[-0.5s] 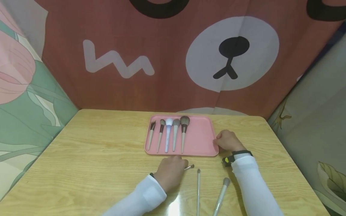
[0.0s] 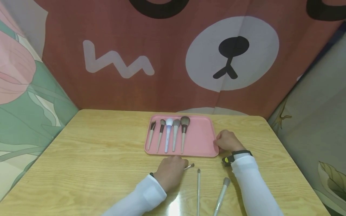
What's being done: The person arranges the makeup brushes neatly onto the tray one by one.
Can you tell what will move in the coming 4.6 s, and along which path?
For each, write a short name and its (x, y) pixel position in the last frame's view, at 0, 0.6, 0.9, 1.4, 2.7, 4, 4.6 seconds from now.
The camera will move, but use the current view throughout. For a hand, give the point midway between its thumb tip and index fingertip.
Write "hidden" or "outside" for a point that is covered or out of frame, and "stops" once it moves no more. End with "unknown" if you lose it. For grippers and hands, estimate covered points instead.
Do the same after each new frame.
small brown-tipped makeup brush: (188, 167) (187, 167) (187, 167) (187, 167) (197, 142) hidden hidden
left hand: (184, 171) (183, 169) (182, 170) (182, 170) (195, 146) unknown

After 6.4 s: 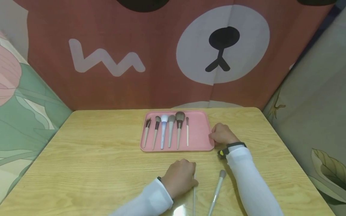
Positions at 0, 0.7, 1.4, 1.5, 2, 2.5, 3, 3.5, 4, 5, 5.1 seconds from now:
thin gray makeup brush: (194, 192) (196, 172) (194, 173) (192, 172) (192, 173) (194, 172) (194, 172) (194, 173) (194, 172) (193, 159) (194, 154)
left hand: (196, 182) (192, 178) (191, 172) (190, 169) (190, 171) (191, 173) (192, 174) (192, 174) (192, 174) (192, 161) (194, 156)

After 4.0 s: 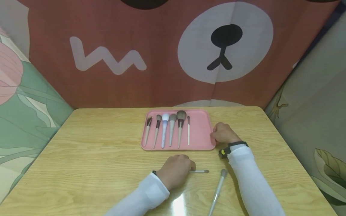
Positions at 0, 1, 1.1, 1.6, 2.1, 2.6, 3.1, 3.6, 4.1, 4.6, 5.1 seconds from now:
thin gray makeup brush: (195, 172) (195, 158) (196, 153) (202, 131) (202, 120) hidden hidden hidden hidden hidden (193, 129)
left hand: (193, 174) (193, 160) (195, 155) (201, 135) (200, 127) (199, 125) (198, 124) (198, 125) (199, 124) (198, 127) (202, 137)

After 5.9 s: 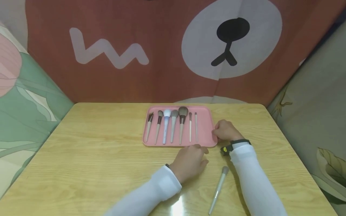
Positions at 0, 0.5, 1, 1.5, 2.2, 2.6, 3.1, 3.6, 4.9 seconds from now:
white makeup brush with fluffy gray head: (218, 189) (218, 189) (223, 175) (224, 189) (224, 191) (222, 190) (219, 187) (220, 186) (197, 148)
left hand: (209, 157) (224, 180) (224, 190) (216, 188) (221, 189) (216, 186) (212, 185) (211, 184) (197, 153)

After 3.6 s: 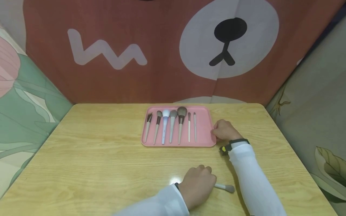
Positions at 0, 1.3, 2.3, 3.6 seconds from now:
white makeup brush with fluffy gray head: (219, 186) (196, 148) (205, 126) hidden
left hand: (210, 184) (196, 153) (206, 127) (204, 124)

